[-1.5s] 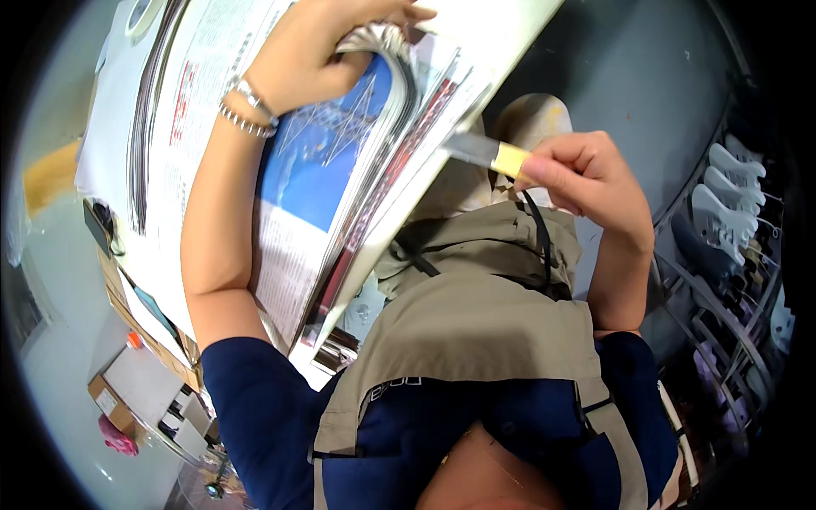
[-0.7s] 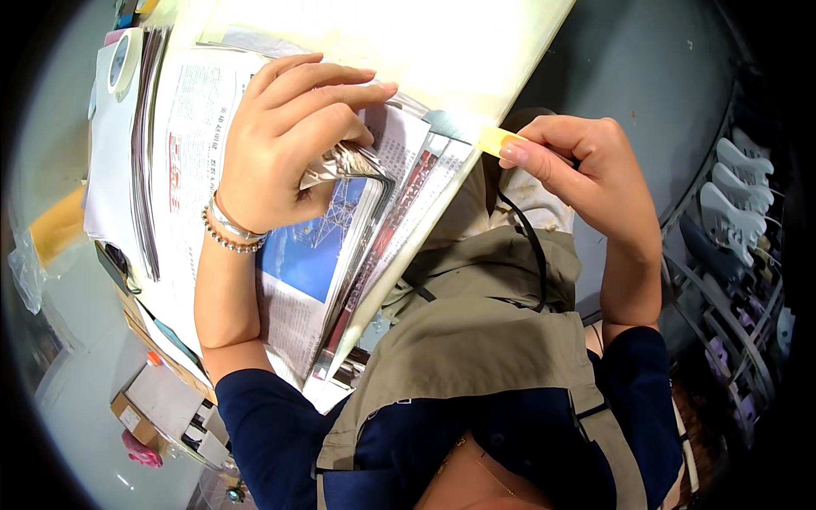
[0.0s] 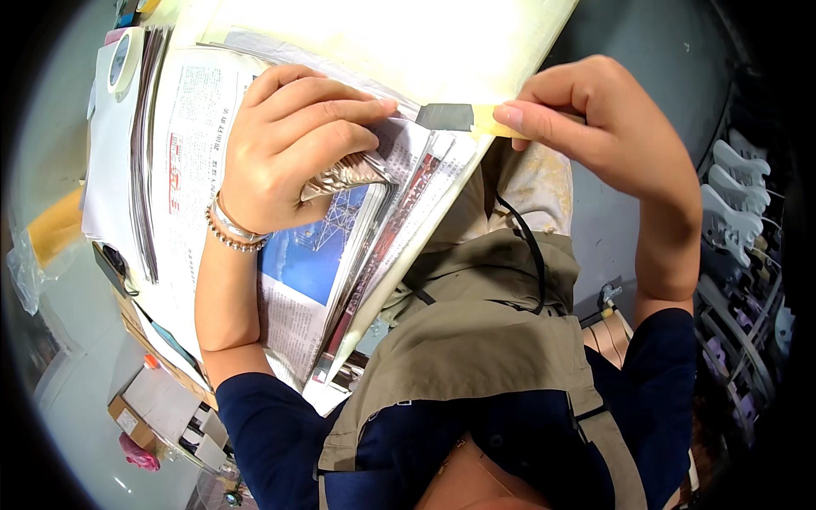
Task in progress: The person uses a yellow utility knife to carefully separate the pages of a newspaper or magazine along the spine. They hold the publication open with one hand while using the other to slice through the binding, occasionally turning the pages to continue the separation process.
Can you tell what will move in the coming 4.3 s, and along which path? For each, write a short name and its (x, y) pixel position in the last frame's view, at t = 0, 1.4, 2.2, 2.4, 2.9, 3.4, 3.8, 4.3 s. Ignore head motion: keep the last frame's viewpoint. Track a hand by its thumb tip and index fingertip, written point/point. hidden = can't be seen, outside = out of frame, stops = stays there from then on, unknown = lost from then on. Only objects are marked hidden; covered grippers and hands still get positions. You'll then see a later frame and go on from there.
yellow utility knife: (487, 120) (371, 279) (329, 389) (344, 371) (511, 142) (495, 145) (486, 152) (491, 133)
stack of newspapers with blue photo: (281, 214) (253, 260) (286, 259) (271, 250) (277, 221) (284, 210) stops
left hand: (352, 151)/(363, 134) (319, 93)/(347, 76) (349, 26)/(368, 12) (331, 51)/(347, 9) (313, 146)/(347, 126) (325, 162)/(354, 134) (325, 173)/(336, 152) (335, 167)/(346, 156)
right hand: (498, 113)/(528, 135) (371, 288)/(410, 282) (334, 398)/(351, 387) (353, 374)/(376, 358) (523, 158)/(519, 177) (506, 153)/(514, 172) (498, 161)/(507, 169) (511, 140)/(513, 156)

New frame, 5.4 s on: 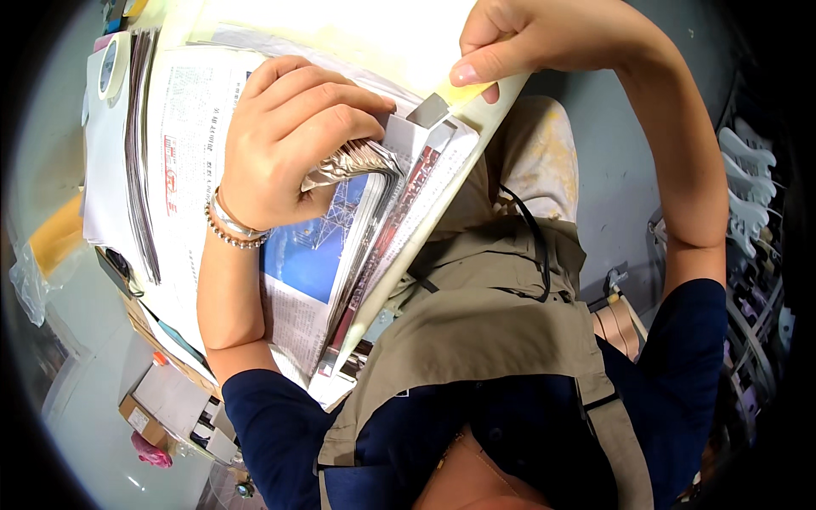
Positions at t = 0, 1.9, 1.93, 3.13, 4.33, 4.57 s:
yellow utility knife: (456, 92) (464, 150) (464, 149) (390, 267) (340, 384) (352, 371)
stack of newspapers with blue photo: (281, 214) (284, 234) (284, 235) (269, 254) (285, 265) (288, 266)
left hand: (342, 151)/(359, 130) (337, 168)/(373, 145) (336, 171)/(371, 147) (327, 117)/(361, 105) unknown
right hand: (449, 78)/(496, 97) (475, 154)/(501, 167) (475, 153)/(501, 165) (398, 274)/(425, 273) (348, 387)/(365, 380) (357, 373)/(378, 360)

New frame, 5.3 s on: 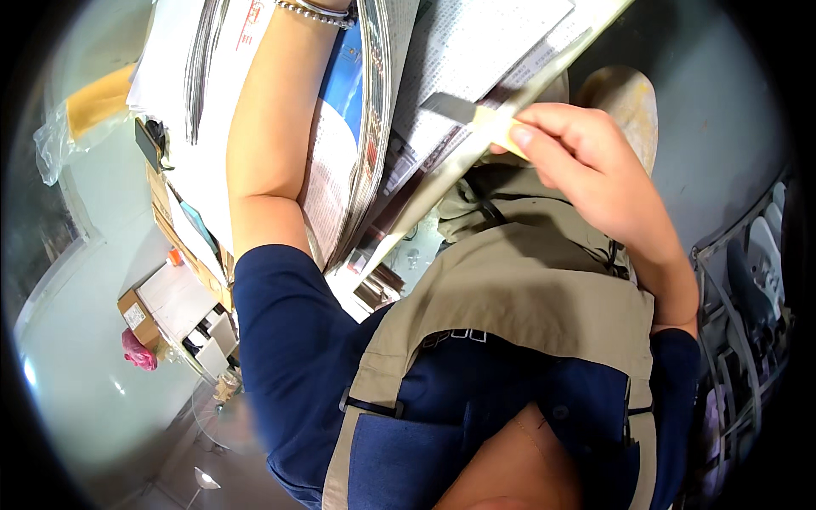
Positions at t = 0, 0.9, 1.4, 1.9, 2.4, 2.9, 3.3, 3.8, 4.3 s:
yellow utility knife: (492, 124) (387, 215) (346, 276) (431, 242) (606, 82) (588, 56) (585, 47) (575, 47) (574, 46)
stack of newspapers with blue photo: (338, 108) hidden hidden (329, 147) (379, 59) (366, 36) (370, 31) (367, 35) (371, 38)
right hand: (515, 134)/(508, 151) (395, 210)/(436, 222) (351, 284)/(371, 284) (444, 246)/(452, 240) (617, 106)/(595, 109) (604, 85)/(590, 81) (602, 70)/(591, 71) (592, 70)/(579, 69) (596, 71)/(578, 71)

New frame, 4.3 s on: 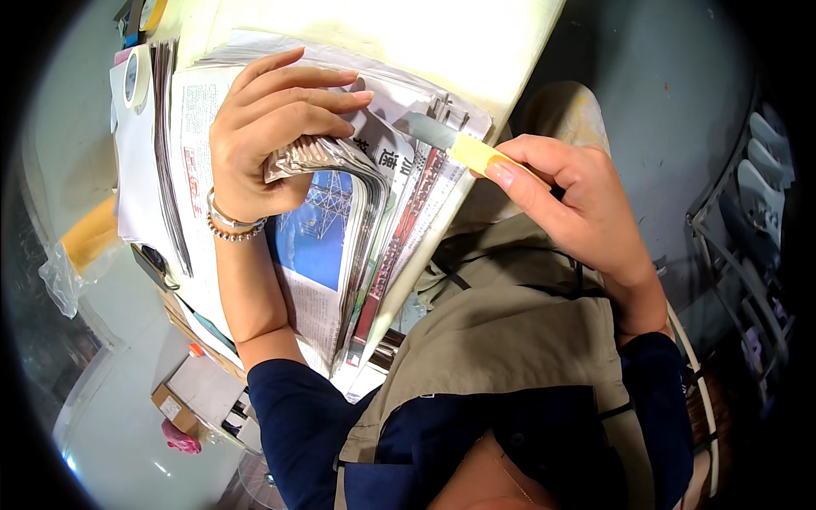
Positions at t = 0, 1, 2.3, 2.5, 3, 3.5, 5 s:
yellow utility knife: (469, 152) outside stops
stack of newspapers with blue photo: (288, 219) (304, 201) (316, 205) (311, 208) (332, 212) (397, 239) (240, 162)
left hand: (307, 151)/(336, 132) (190, 127)/(185, 126) (209, 126)/(208, 109) (223, 122)/(216, 108) (465, 358)/(473, 322) (359, 335)/(358, 295) (318, 159)/(276, 120)
right hand: (497, 171)/(483, 168) (443, 233)/(457, 244) (369, 59)/outside outside/(349, 41) (416, 113)/(386, 69) (572, 185)/(547, 120) (368, 141)/(369, 130)

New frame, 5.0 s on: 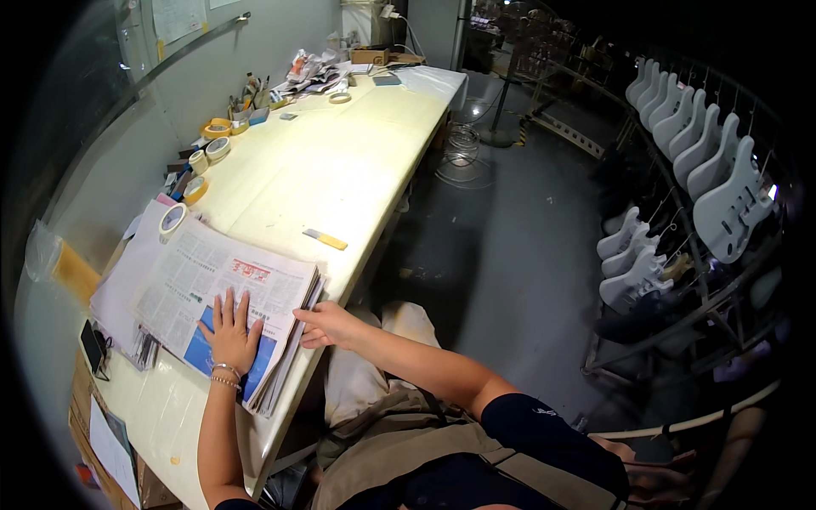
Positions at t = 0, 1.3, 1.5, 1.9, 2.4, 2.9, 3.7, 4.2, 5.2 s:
yellow utility knife: (326, 238) (326, 238) (328, 244) (351, 249) (356, 269) (350, 269) (332, 264) (327, 287) (279, 422)
stack of newspapers with blue photo: (219, 303) (227, 312) (228, 305) (232, 303) (231, 301) (233, 300) (231, 309) (229, 314) (229, 338)
left hand: (260, 325)/(243, 295) (298, 284)/(305, 268) (306, 290)/(309, 271) (323, 299)/(313, 280) (298, 291)/(300, 272) (296, 285)/(304, 281) (307, 286)/(310, 276) (310, 284)/(312, 274) (304, 280)/(307, 268)
right hand: (292, 310)/(291, 316) (336, 254)/(351, 260) (330, 253)/(343, 242) (357, 258)/(364, 255) (360, 279)/(368, 276) (361, 273)/(363, 270) (331, 262)/(338, 268) (330, 283)/(339, 289) (280, 418)/(286, 421)

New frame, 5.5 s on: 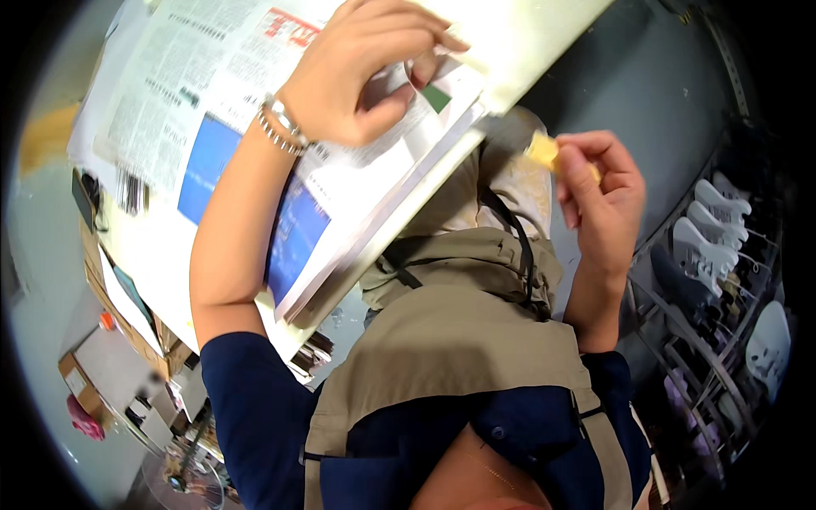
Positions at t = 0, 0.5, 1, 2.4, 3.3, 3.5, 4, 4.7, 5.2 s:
yellow utility knife: (538, 148) (537, 108) (546, 103) (536, 101) (543, 101) (542, 100) (524, 75) (448, 150) (356, 252)
stack of newspapers with blue photo: (250, 121) (265, 110) (271, 102) (269, 99) (267, 105) (269, 105) (268, 110) (252, 134) (278, 179)
left hand: (398, 84)/(419, 83) (395, 103)/(407, 97) (399, 99)/(416, 93) (398, 99)/(416, 98) (396, 96)/(416, 96) (399, 97)/(417, 96) (418, 102)/(424, 92) (407, 76)/(403, 66) (417, 25)/(417, 8)
right hand: (556, 154)/(548, 149) (554, 110)/(552, 110) (561, 105)/(560, 102) (555, 107)/(556, 99) (562, 102)/(565, 97) (562, 98)/(563, 96) (530, 55)/(525, 69) (454, 139)/(453, 148) (355, 245)/(365, 242)

